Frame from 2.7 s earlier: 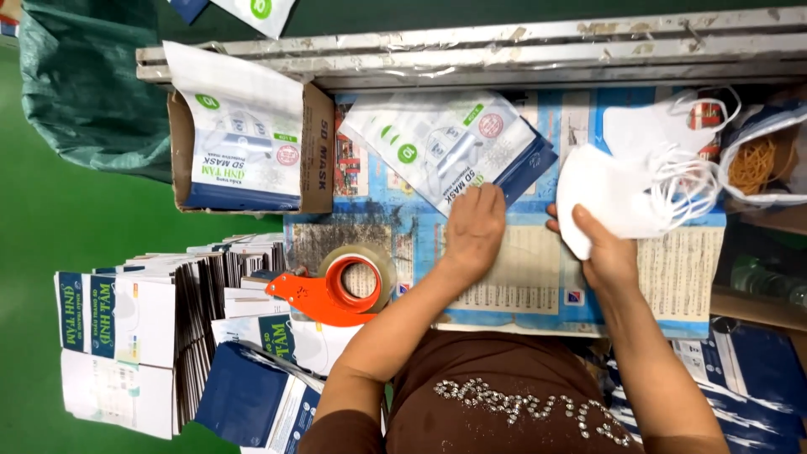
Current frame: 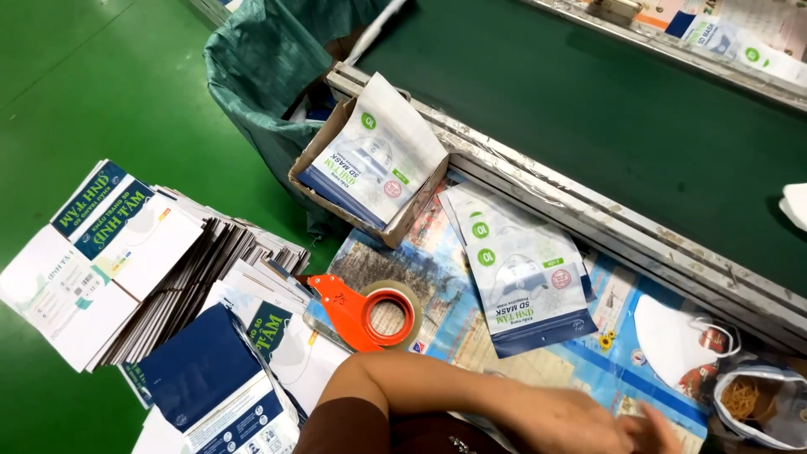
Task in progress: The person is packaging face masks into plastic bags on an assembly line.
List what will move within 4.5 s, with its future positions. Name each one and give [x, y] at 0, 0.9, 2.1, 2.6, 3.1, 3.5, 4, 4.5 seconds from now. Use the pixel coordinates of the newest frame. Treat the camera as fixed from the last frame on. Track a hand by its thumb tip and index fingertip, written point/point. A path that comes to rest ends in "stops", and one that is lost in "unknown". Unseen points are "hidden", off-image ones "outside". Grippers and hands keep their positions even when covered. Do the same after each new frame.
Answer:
white and blue mask bag: hidden hidden [581, 406] [609, 149] [503, 31] stops
left hand: outside/[601, 451] outside/[607, 443] [628, 403]/[627, 388] [553, 175]/[551, 176] [586, 401]/[597, 398] [588, 417]/[590, 412] stops
right hand: [646, 428]/[641, 399] [790, 421]/[739, 417] unknown

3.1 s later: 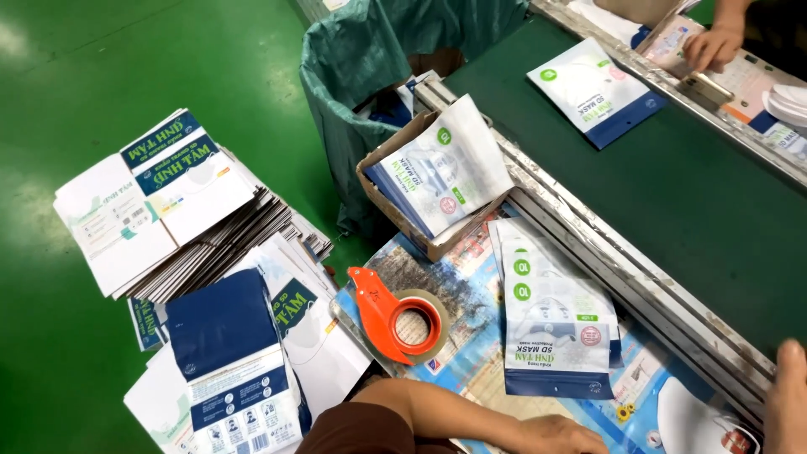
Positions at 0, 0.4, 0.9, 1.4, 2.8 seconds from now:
left hand: outside outside outside outside outside/[601, 428]
right hand: [791, 345]/[764, 348] [761, 339]/[790, 340] [762, 349]/[775, 347] [766, 358]/[779, 358] outside

